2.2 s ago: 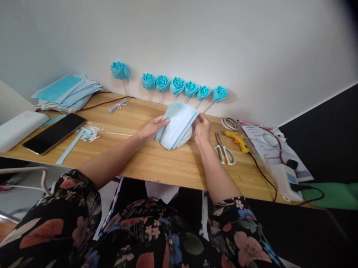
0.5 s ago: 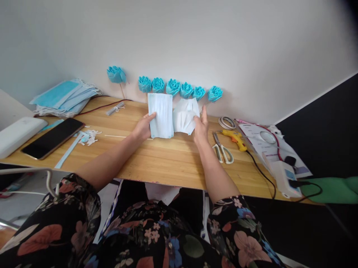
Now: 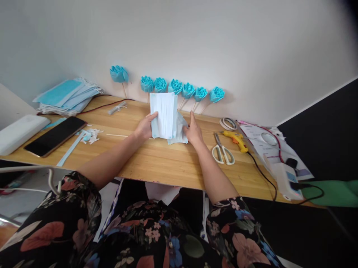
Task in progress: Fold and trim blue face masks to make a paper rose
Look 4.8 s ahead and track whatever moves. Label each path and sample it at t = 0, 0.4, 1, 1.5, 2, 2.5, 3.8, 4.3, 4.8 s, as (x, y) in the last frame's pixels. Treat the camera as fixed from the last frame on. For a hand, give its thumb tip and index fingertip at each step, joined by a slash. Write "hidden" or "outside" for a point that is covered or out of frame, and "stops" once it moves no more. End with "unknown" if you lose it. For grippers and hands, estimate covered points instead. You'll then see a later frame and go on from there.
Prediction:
stack of light blue trimmed face masks: (167, 117) (167, 117) (167, 118) (168, 118) (174, 123) (176, 139) (180, 128) (178, 141) (179, 131)
left hand: (158, 111)/(162, 112) (159, 113)/(163, 113) (159, 113)/(163, 113) (161, 114)/(165, 114) (165, 117)/(169, 120) (174, 133)/(172, 137) (173, 125)/(167, 132) (177, 137)/(172, 143) (175, 128)/(172, 133)
right hand: (183, 127)/(191, 111) (186, 121)/(186, 110) (184, 124)/(179, 113) (184, 116)/(177, 115) (192, 113)/(183, 114) (195, 114)/(190, 107) (198, 112)/(184, 114) (201, 109)/(190, 112) (184, 118)/(182, 122)

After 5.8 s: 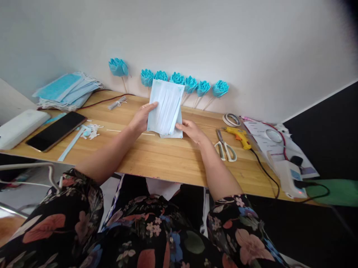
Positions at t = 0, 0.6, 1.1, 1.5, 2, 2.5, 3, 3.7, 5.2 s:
stack of light blue trimmed face masks: (166, 109) (171, 114) (171, 118) (173, 118) (174, 118) (175, 118) (171, 116) stops
left hand: (158, 102)/(162, 104) (164, 108)/(168, 110) (165, 110)/(168, 111) (163, 110)/(166, 111) (165, 110)/(169, 112) (165, 110)/(167, 112) (164, 109)/(168, 109) (163, 108)/(167, 110) (164, 109)/(171, 109)
right hand: (175, 124)/(173, 126) (199, 112)/(194, 109) (183, 113)/(182, 115) (185, 112)/(187, 116) (186, 112)/(186, 111) (200, 110)/(208, 100) (187, 110)/(181, 111) (190, 109)/(192, 120) (184, 112)/(178, 114)

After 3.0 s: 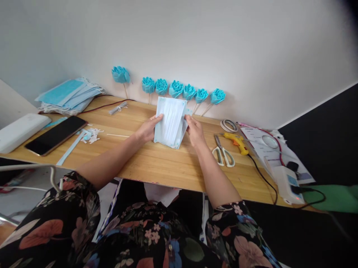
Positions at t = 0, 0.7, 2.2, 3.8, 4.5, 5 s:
stack of light blue trimmed face masks: (171, 122) (173, 124) (171, 125) (173, 126) (195, 110) (180, 118)
right hand: (186, 116)/(180, 117) (189, 115)/(191, 125) (184, 118)/(177, 120) (184, 118)/(182, 118) (191, 114)/(193, 112) (177, 125)/(178, 120)

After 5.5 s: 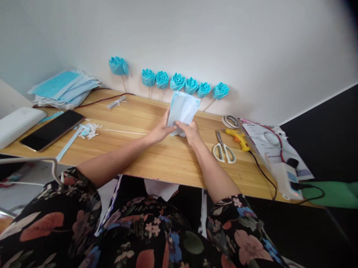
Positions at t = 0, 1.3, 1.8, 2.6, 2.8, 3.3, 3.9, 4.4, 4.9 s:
stack of light blue trimmed face masks: (183, 112) (183, 108) (166, 102) (168, 108) (168, 105) (178, 112) (180, 112) (179, 112) (183, 112)
left hand: (179, 127)/(173, 103) (175, 122)/(174, 104) (168, 109)/(171, 107) (172, 112)/(174, 109) (171, 110)/(172, 109) (175, 118)/(173, 116) (176, 117)/(172, 119) (176, 118)/(172, 121) (171, 110)/(177, 114)
right hand: (176, 121)/(178, 118) (177, 120)/(177, 117) (187, 113)/(187, 106) (180, 117)/(182, 120) (180, 117)/(183, 108) (179, 118)/(180, 114) (179, 118)/(179, 115) (179, 117)/(178, 117) (185, 116)/(182, 116)

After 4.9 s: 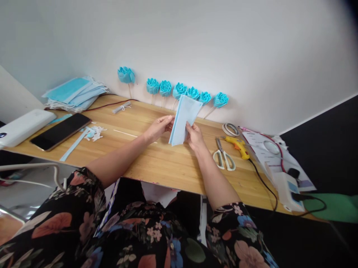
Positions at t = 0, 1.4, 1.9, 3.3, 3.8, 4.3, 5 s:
stack of light blue trimmed face masks: (184, 119) (176, 122) (176, 121) (176, 120) (175, 123) stops
left hand: (173, 116)/(178, 120) (172, 117)/(174, 120) (170, 116)/(171, 118) (166, 112)/(170, 114) (169, 115)/(173, 117) stops
right hand: (186, 122)/(183, 122) (185, 121)/(188, 126) (188, 120)/(186, 122) (196, 120)/(207, 111) (188, 120)/(183, 123) (186, 121)/(189, 127) (190, 119)/(190, 122)

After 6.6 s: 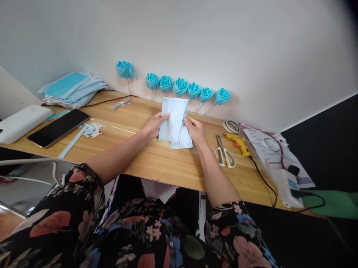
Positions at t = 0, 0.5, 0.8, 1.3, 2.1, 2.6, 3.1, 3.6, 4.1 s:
right hand: (184, 119)/(181, 119) (184, 118)/(187, 124) (187, 117)/(189, 120) (191, 115)/(192, 117) (192, 115)/(192, 117) (192, 114)/(192, 117) (191, 114)/(191, 116) (207, 115)/(205, 112) (195, 118)/(191, 116)

